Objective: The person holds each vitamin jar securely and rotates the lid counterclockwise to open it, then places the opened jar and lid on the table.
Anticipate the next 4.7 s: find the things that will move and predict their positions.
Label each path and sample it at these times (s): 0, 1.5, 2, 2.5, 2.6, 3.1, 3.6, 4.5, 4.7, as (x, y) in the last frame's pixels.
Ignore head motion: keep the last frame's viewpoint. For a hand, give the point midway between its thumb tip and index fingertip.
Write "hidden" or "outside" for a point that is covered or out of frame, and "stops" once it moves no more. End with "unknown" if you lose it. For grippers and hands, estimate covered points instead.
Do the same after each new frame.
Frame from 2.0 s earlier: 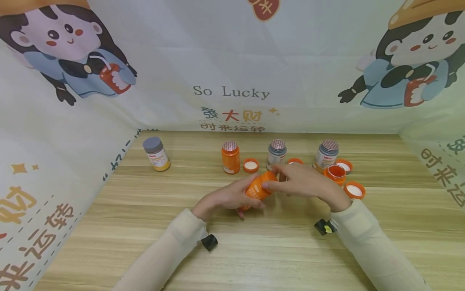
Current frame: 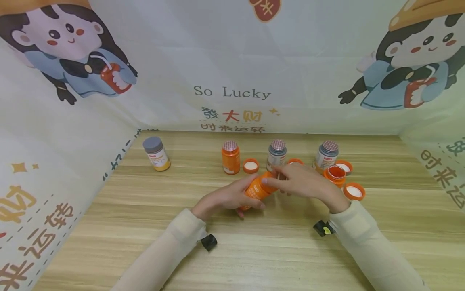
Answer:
orange vitamin jar: (256, 190) (257, 190) (256, 190) (257, 189) (257, 189) (257, 190) (257, 190) (260, 191) (266, 185)
orange jar lid: (270, 175) (271, 177) (269, 176) (270, 177) (269, 176) (271, 178) (273, 179) (290, 158) (297, 157)
left hand: (259, 189) (259, 189) (258, 190) (258, 190) (259, 190) (258, 191) (258, 191) (262, 190) (267, 183)
right hand: (260, 179) (262, 181) (259, 178) (259, 180) (258, 178) (257, 179) (262, 179) (277, 158) (282, 158)

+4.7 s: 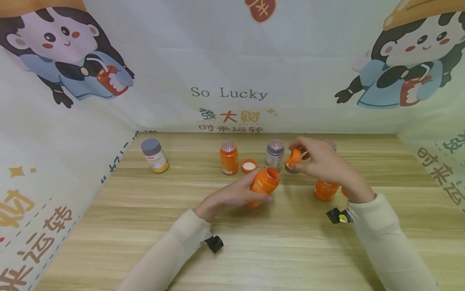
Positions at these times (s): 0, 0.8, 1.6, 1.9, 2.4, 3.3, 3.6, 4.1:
orange vitamin jar: (264, 185) (277, 177) (276, 181) stops
orange jar lid: (295, 157) (302, 162) (294, 184) (294, 191) (298, 190) hidden hidden hidden
left hand: (265, 184) (274, 171) (273, 177) (272, 177) (270, 177) (170, 128) (150, 136) (157, 148)
right hand: (280, 158) (285, 162) (284, 177) (282, 182) (286, 175) (256, 176) (251, 181) (245, 188)

